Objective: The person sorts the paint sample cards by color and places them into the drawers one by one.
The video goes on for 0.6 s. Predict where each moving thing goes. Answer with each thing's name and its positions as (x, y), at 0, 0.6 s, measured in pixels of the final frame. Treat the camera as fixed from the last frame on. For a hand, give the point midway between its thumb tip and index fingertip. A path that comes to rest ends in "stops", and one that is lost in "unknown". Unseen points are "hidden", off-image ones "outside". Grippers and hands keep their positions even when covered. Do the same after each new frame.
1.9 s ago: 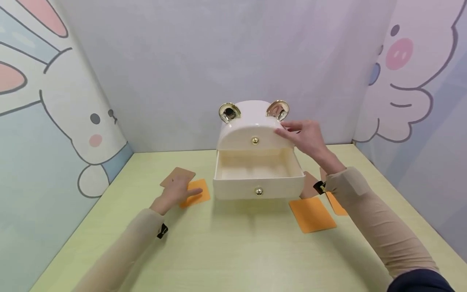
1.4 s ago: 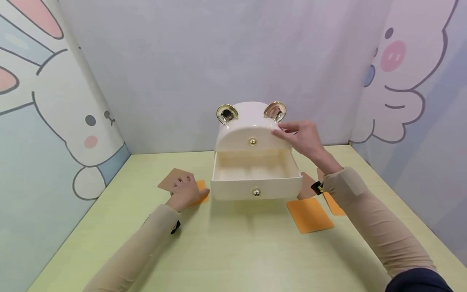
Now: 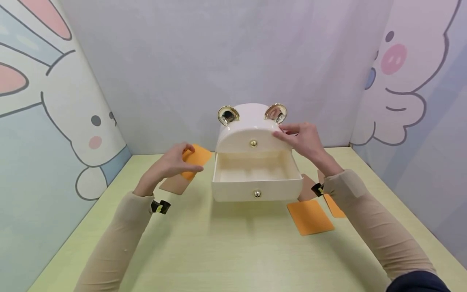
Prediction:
orange paint sample card: (196, 161) (212, 159)
left hand: (196, 161) (213, 163)

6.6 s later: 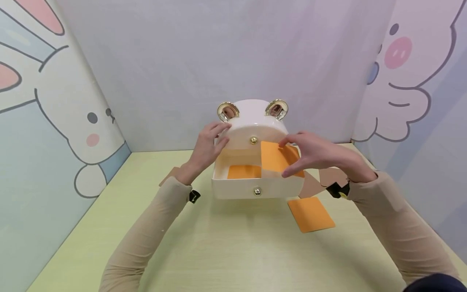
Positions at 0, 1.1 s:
orange paint sample card: (281, 160) (270, 170)

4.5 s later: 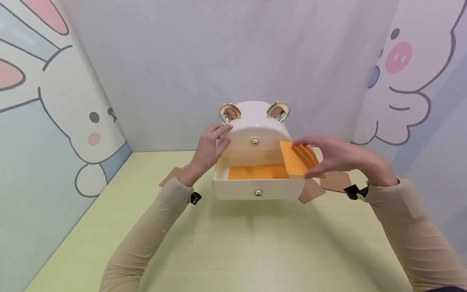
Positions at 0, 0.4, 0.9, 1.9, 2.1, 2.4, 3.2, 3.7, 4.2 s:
orange paint sample card: (301, 160) (293, 160) (285, 161) (276, 164) (275, 163) (274, 164) (269, 170) stops
right hand: (301, 163) (292, 163) (282, 163) (274, 166) (274, 167) (273, 167) (269, 170) (260, 210) (254, 200)

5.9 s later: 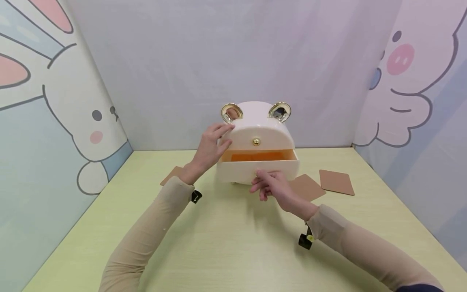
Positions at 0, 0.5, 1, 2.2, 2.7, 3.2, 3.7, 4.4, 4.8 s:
left hand: (233, 133) (233, 133) (233, 133) (232, 132) (228, 135) (226, 151) (258, 188) (259, 180) (259, 180)
right hand: (255, 179) (254, 173) (253, 168) (274, 129) stops

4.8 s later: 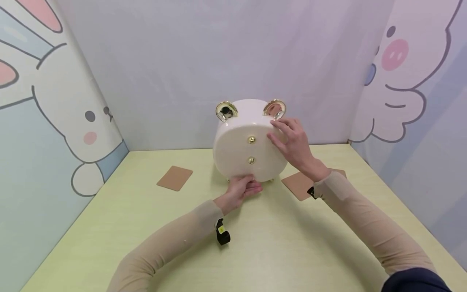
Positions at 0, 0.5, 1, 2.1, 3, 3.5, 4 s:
white curved bottom drawer with gold knob: (251, 174) (251, 176) (252, 181) (254, 194) stops
left hand: (255, 179) (256, 183) (259, 193) (259, 215) (262, 217) (209, 164) unknown

